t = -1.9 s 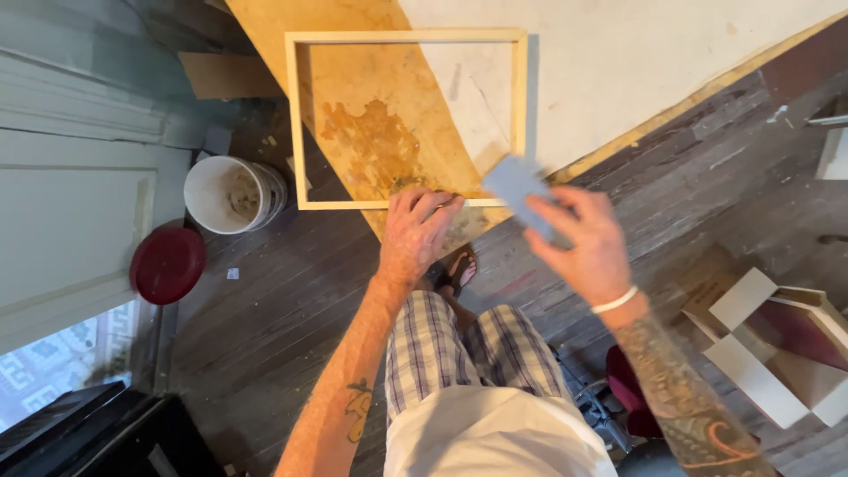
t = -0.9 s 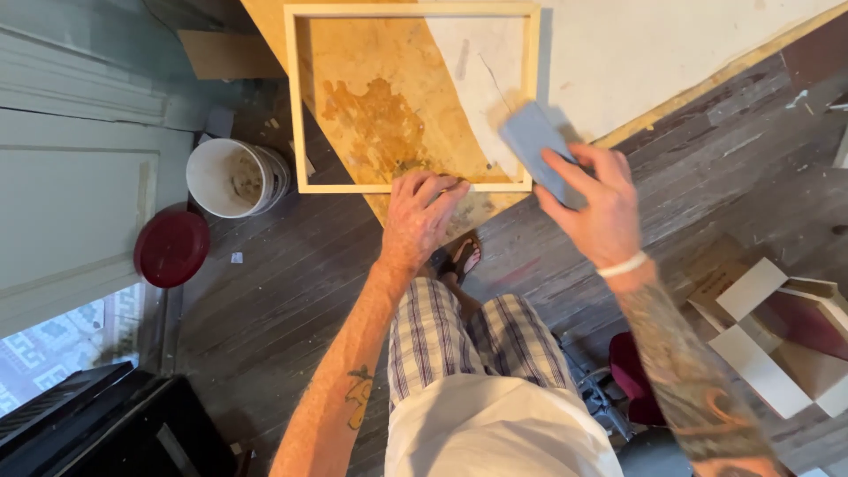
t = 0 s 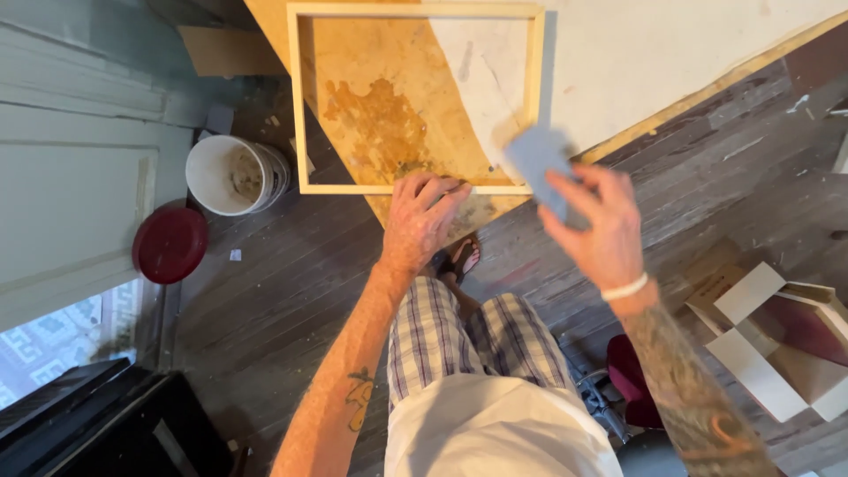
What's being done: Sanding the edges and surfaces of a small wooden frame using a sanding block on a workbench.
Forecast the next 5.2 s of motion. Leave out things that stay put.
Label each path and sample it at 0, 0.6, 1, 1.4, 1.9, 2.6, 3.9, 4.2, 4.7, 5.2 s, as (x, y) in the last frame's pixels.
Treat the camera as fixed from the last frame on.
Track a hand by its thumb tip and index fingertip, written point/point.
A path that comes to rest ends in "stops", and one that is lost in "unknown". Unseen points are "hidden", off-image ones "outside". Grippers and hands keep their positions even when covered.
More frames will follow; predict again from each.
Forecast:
rectangular wooden frame: (416, 99) (415, 100) (418, 101) (416, 99) (452, 139) (411, 105) (410, 97) stops
blue-gray sanding block: (549, 180) (543, 198) (557, 182) (520, 206) (677, 299) (632, 295) (529, 179) (514, 176) (535, 166) (535, 197)
left hand: (459, 200)/(468, 192) (459, 201)/(468, 191) (457, 199)/(467, 193) (455, 201)/(467, 192) (488, 258)/(519, 240) (451, 202)/(478, 189) (495, 225)/(493, 199) (484, 223)/(487, 204) stops
right hand: (544, 206)/(549, 177) (540, 221)/(542, 193) (542, 208)/(548, 177) (518, 225)/(517, 199) (663, 308)/(693, 274) (621, 302)/(642, 270) (519, 202)/(526, 172) (508, 202)/(514, 171) (528, 194)/(534, 161) (532, 222)/(531, 191)

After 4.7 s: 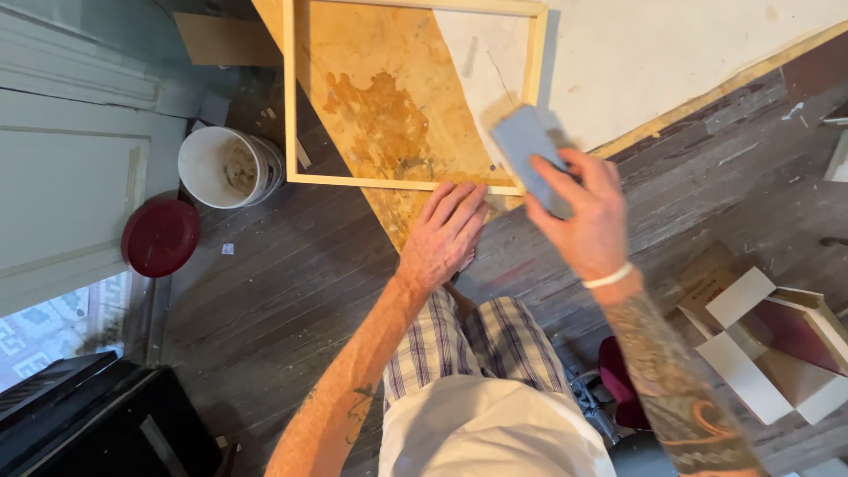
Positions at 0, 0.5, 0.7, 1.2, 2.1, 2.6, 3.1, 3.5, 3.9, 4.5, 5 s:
blue-gray sanding block: (538, 167) (536, 198) (516, 185) (542, 169) (547, 182) (513, 198) (541, 164) (512, 183) (525, 204) (518, 198) (538, 163)
right hand: (530, 195)/(537, 162) (533, 223)/(533, 193) (508, 212)/(513, 179) (530, 194)/(540, 162) (531, 204)/(543, 174) (506, 222)/(511, 193) (526, 193)/(539, 158) (504, 210)/(510, 180) (519, 229)/(521, 197) (511, 224)/(516, 194) (526, 192)/(534, 158)

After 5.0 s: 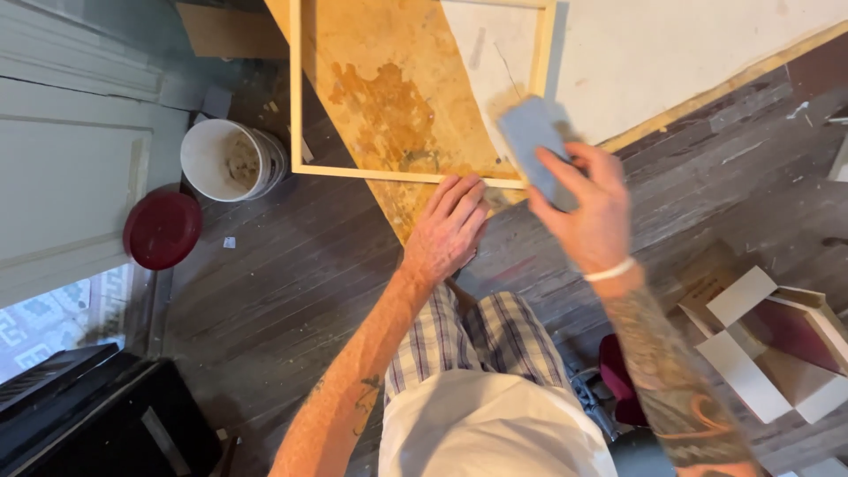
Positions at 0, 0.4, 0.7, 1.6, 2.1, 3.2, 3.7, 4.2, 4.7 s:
rectangular wooden frame: (419, 83) (419, 86) (417, 89) (418, 87) (418, 89) (418, 85) (444, 116) (499, 152) (457, 65)
blue-gray sanding block: (545, 159) (529, 163) (521, 172) (531, 164) (552, 186) (610, 294) (620, 292) (630, 298) (630, 305)
left hand: (491, 216)/(488, 202) (490, 218)/(486, 204) (489, 217)/(485, 204) (489, 217)/(485, 204) (499, 224)/(488, 204) (489, 190)/(522, 182) (529, 237)/(558, 218) (615, 373)/(645, 351) (398, 202)/(430, 210)
right hand: (532, 188)/(541, 154) (517, 199)/(525, 168) (512, 199)/(518, 170) (521, 193)/(528, 161) (545, 209)/(551, 181) (598, 300)/(616, 271) (608, 299)/(628, 271) (613, 307)/(634, 275) (615, 306)/(638, 277)

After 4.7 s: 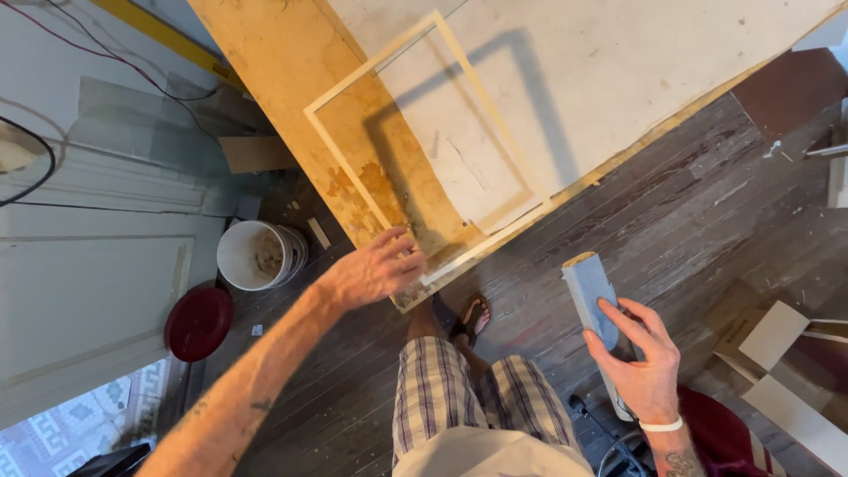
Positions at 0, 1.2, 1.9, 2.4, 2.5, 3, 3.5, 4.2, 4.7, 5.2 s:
rectangular wooden frame: (427, 152) (410, 160) (414, 167) (414, 171) (413, 170) (414, 171) (413, 167) (413, 165) stops
blue-gray sanding block: (603, 331) (562, 247) (498, 219) (505, 203) (507, 227) (501, 211) (519, 200) (505, 219) (526, 219) (514, 227)
left hand: (392, 264)/(419, 267) (490, 252)/(498, 241) (474, 245)/(474, 238) (474, 245)/(474, 240) (473, 243)/(472, 240) (475, 244)/(473, 240) (474, 244)/(473, 239) (476, 248)/(475, 244) (477, 251)/(477, 244) (475, 248)/(471, 248)
right hand: (591, 334)/(603, 304) (549, 255)/(559, 225) (500, 239)/(490, 216) (509, 227)/(499, 202) (514, 248)/(498, 222) (505, 232)/(494, 208) (520, 221)/(511, 196) (505, 241)/(494, 216) (528, 238)/(518, 214) (519, 249)/(505, 225)

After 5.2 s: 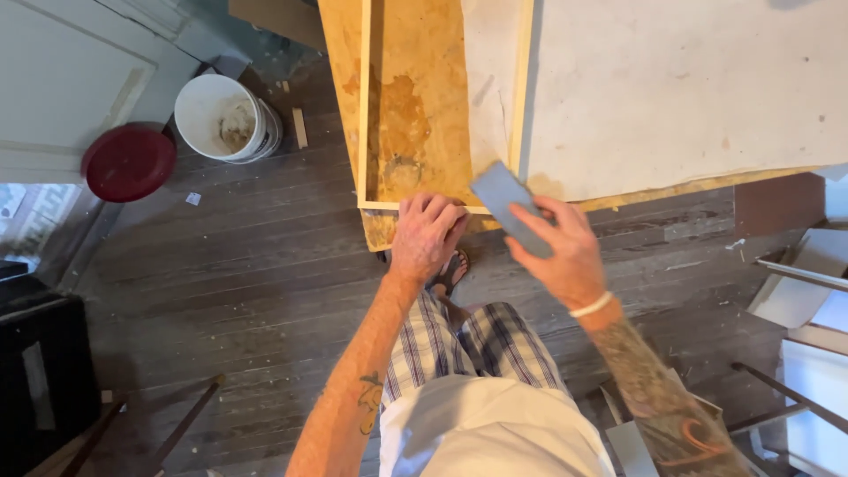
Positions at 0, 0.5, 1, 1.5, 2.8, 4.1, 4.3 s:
blue-gray sanding block: (517, 216) (516, 197) (537, 197) (513, 219) (530, 210) (527, 213) (495, 199)
right hand: (509, 239)/(510, 210) (505, 218)/(510, 187) (528, 218)/(533, 190) (508, 239)/(508, 210) (525, 231)/(527, 201) (525, 236)/(525, 207) (485, 220)/(489, 190)

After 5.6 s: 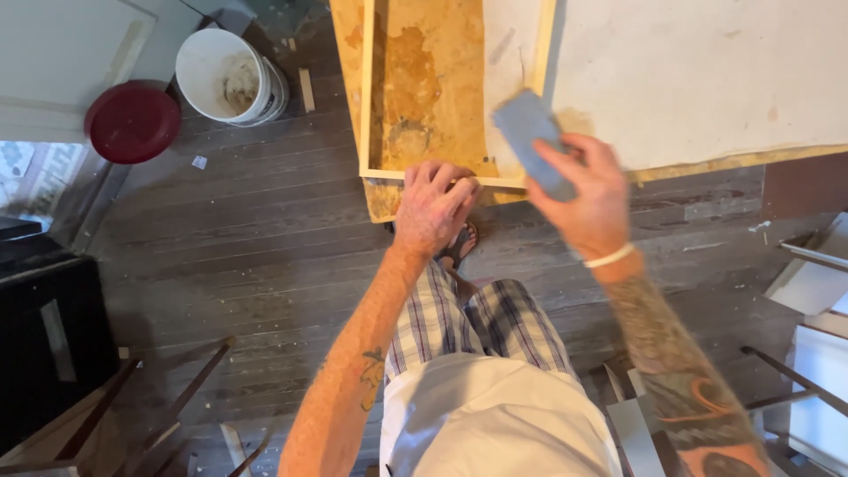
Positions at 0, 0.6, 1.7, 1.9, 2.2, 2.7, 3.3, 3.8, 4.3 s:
rectangular wooden frame: (454, 66) (455, 65) (469, 78) (525, 93) (576, 53) (565, 136) (490, 98) (471, 72) (473, 69)
blue-gray sanding block: (538, 152) (550, 167) (682, 288) (687, 326) (671, 327) (665, 333) (652, 334) (639, 323) (639, 328)
left hand: (478, 190)/(474, 189) (476, 186)/(473, 188) (480, 214)/(497, 209) (535, 350)/(555, 338) (580, 425)/(574, 437) (553, 423)/(576, 409) (492, 227)/(504, 217) (466, 209)/(519, 198) (505, 217)/(507, 217)
right hand: (527, 180)/(536, 147) (539, 192)/(545, 160) (662, 289)/(685, 264) (673, 319)/(700, 294) (654, 325)/(680, 297) (651, 332)/(676, 306) (644, 336)/(665, 305) (665, 316)/(638, 281) (672, 318)/(628, 287)

